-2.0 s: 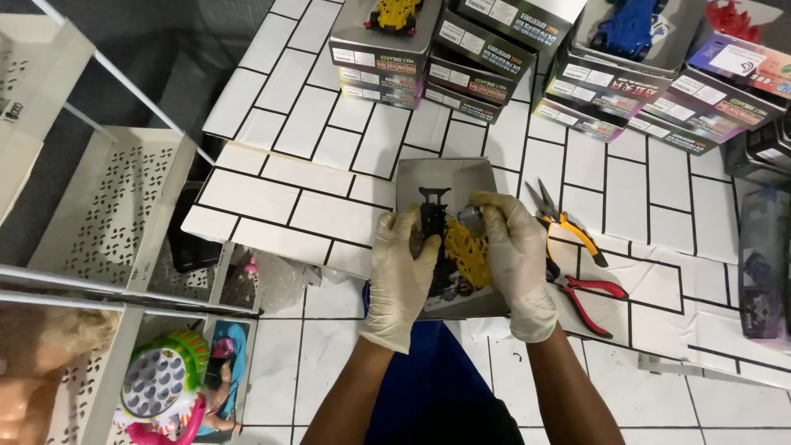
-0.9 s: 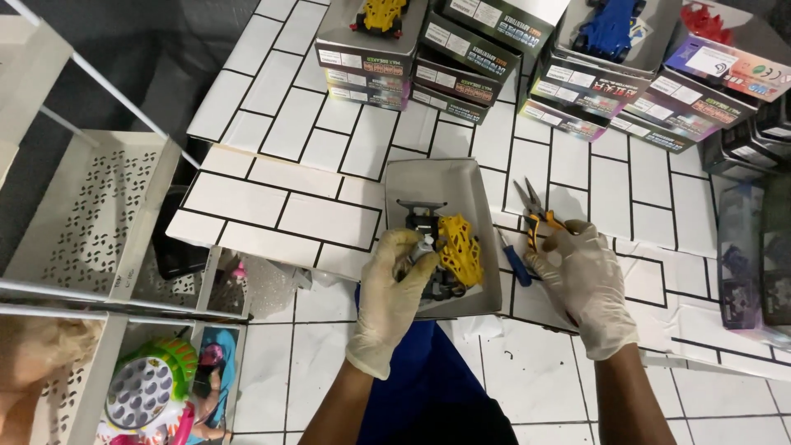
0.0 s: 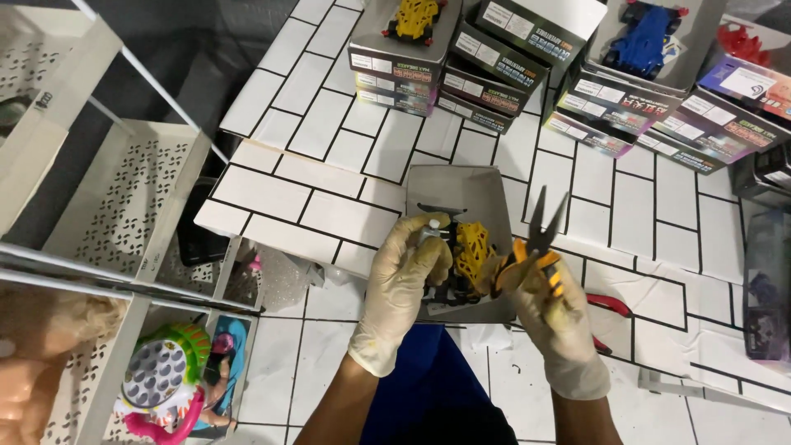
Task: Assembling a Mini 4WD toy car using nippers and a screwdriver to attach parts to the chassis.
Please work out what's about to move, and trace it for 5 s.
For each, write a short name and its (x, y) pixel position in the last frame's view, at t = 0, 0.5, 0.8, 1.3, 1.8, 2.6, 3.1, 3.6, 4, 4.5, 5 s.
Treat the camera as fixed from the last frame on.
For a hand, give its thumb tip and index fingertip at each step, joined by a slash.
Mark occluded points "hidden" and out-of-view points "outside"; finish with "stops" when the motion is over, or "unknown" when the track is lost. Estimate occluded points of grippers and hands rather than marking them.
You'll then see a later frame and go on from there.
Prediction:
yellow-handled needle-nose pliers: (536, 251) (484, 270) (486, 276) (489, 281) (492, 284) (498, 293) (503, 292) (551, 270) (562, 228) (572, 228) (572, 228)
small silver motor: (429, 235) (418, 251) (418, 253) (433, 246) (440, 247) (449, 248) (461, 246) (461, 250) hidden hidden hidden
left hand: (438, 243)/(445, 223) (435, 266)/(437, 235) (434, 262)/(438, 237) (443, 254)/(447, 240) (446, 256)/(451, 242) (455, 254)/(461, 250) (464, 254)/(473, 243) (474, 256)/(465, 252) (475, 251)/(462, 244) (437, 246)/(422, 239) (453, 236)/(439, 234)
right hand: (541, 290)/(527, 287) (499, 303)/(512, 290) (496, 305)/(510, 294) (497, 311)/(506, 299) (494, 314)/(505, 307) (497, 324)/(499, 319) (497, 327)/(495, 325) (548, 297)/(555, 313) (553, 258)/(569, 244) (511, 257)/(518, 247) (461, 240)/(466, 233)

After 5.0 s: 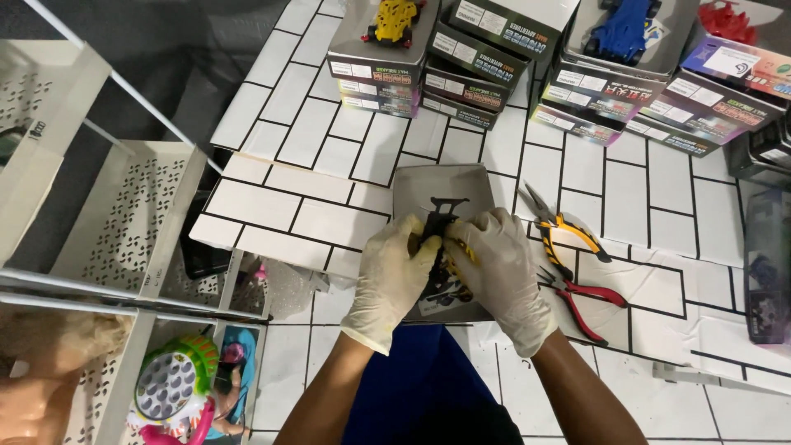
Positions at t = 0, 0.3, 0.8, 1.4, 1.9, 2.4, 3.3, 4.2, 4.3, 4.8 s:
black toy car chassis: (436, 237) (428, 242) (444, 243) (447, 243) (444, 246) (444, 251) (464, 243) (466, 231) (467, 231) (479, 231)
left hand: (438, 238)/(425, 236) (427, 238)/(415, 233) (449, 242)/(441, 217) (455, 249)/(446, 224) (459, 257)/(447, 229) (457, 263)/(448, 234) (483, 266)/(471, 226) (473, 255)/(461, 225) (474, 256)/(458, 223) (486, 257)/(465, 210)
right hand: (447, 241)/(451, 234) (477, 247)/(478, 238) (450, 251)/(452, 234) (454, 266)/(460, 250) (457, 266)/(461, 259) (456, 272)/(459, 257) (470, 253)/(471, 253) (459, 249)/(468, 243) (460, 251)/(469, 245) (459, 247)/(456, 241)

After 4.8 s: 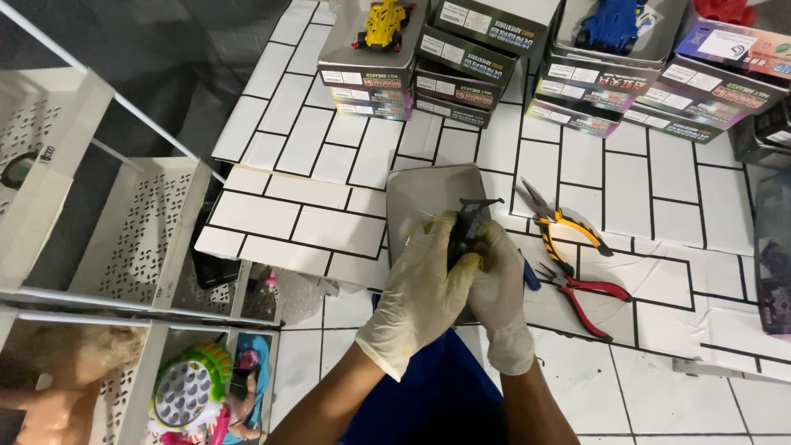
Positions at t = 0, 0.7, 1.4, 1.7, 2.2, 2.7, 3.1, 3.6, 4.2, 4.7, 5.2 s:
black toy car chassis: (467, 230) (417, 239) (409, 230) (401, 238) (408, 227) (429, 219) (438, 215) (421, 243) (408, 230) stops
left hand: (479, 255)/(457, 209) (397, 232)/(401, 209) (437, 266)/(432, 233) (415, 277)/(421, 257) (434, 260)/(435, 245) (413, 257)/(421, 238) (435, 264)/(432, 238) (412, 271)/(419, 244) (429, 273)/(431, 256) (441, 271)/(432, 262) (460, 251)/(454, 243)
right hand: (455, 246)/(452, 240) (443, 261)/(452, 245) (432, 272)/(443, 251) (438, 274)/(433, 263) (451, 245)/(445, 244) (450, 237)/(455, 232) (458, 236)/(460, 234) (465, 245)/(466, 234) (428, 278)/(435, 256) (442, 268)/(441, 252) (474, 252)/(475, 238)

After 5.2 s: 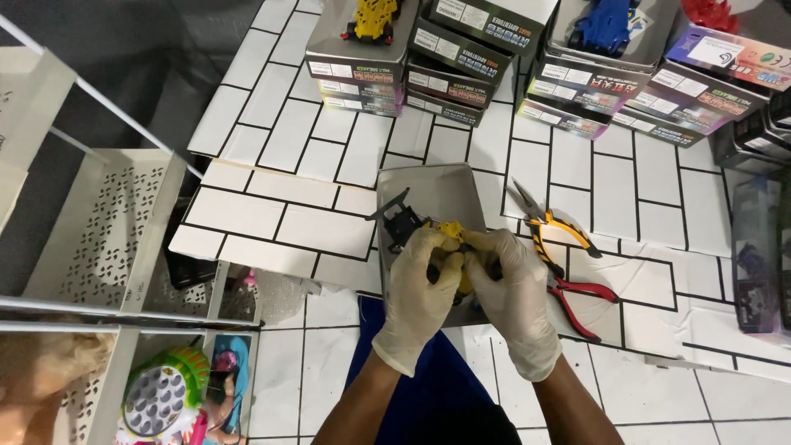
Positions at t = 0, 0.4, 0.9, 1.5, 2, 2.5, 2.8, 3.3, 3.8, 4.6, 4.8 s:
small black wheel: (466, 247) (467, 244) (463, 224) (458, 186) stops
black wheel with metal axle: hidden hidden hidden (470, 236) (429, 271) (410, 297) (361, 288) (421, 261) (439, 246) (464, 234) (459, 218)
left hand: (454, 253)/(448, 245) (455, 253)/(452, 233) (462, 239)/(451, 214) (464, 260)/(464, 255) (452, 289)/(433, 260) (417, 298)/(403, 291) (385, 299)/(361, 278) (430, 281)/(423, 250) (435, 252)/(429, 243) (465, 242)/(458, 232) (432, 228)/(428, 217)
right hand: (468, 254)/(469, 241) (473, 252)/(473, 240) (472, 230)/(477, 221) (447, 246)/(460, 223) (439, 283)/(433, 262) (457, 283)/(420, 286) (448, 249)/(435, 228) (432, 267)/(425, 249) (442, 253)/(445, 239) (470, 239)/(466, 224) (482, 218)/(470, 209)

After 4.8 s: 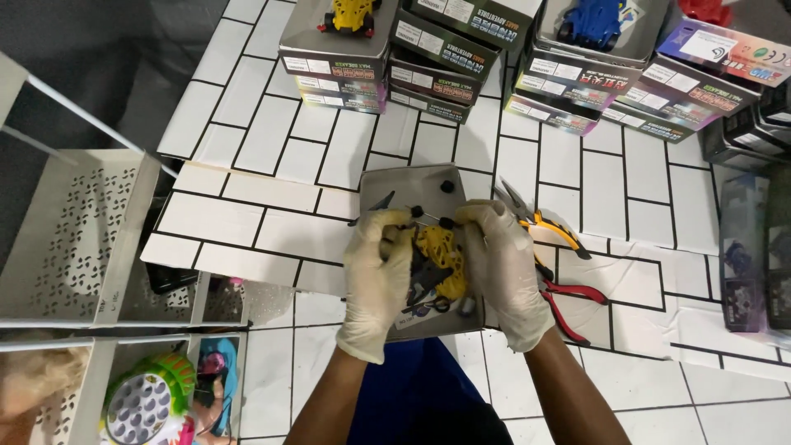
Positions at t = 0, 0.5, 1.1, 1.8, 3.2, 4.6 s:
black toy car chassis: (420, 266) (402, 247) (401, 243) (398, 290) (408, 293) (403, 281)
black wheel with metal axle: (445, 222) (441, 191) stops
left hand: (417, 233)/(413, 223) (390, 257)/(376, 253) (412, 266)/(405, 250) (375, 268)/(391, 247) (413, 255)/(408, 232) (412, 249)/(408, 226)
right hand: (469, 223)/(457, 213) (420, 266)/(428, 249) (418, 261)/(429, 240) (423, 266)/(417, 252) (413, 256)/(401, 231) (424, 236)/(413, 227)

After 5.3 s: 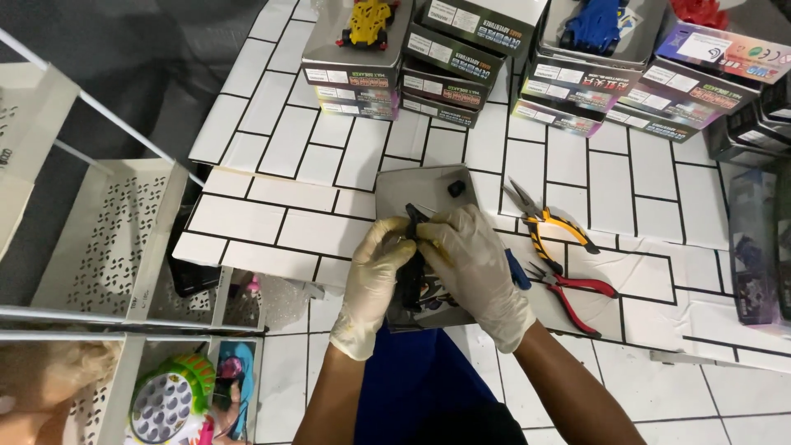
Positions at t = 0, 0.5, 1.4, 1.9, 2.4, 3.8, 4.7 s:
black toy car chassis: (412, 260) (413, 256) (404, 249) (393, 261) stops
grey cardboard box tray: (431, 245) (431, 245) (431, 245) (432, 245) (431, 245) (425, 236) (416, 240)
left hand: (417, 244)/(412, 219) (413, 240)/(407, 218) (399, 236)/(390, 214) (411, 247)/(389, 210) (398, 244)/(378, 205) (373, 248)/(378, 230) (375, 241)/(365, 226)
right hand: (423, 238)/(418, 228) (430, 241)/(430, 228) (455, 241)/(452, 225) (469, 257)/(466, 238) (468, 258)/(462, 240) (469, 250)/(471, 223) (438, 215)/(436, 198)

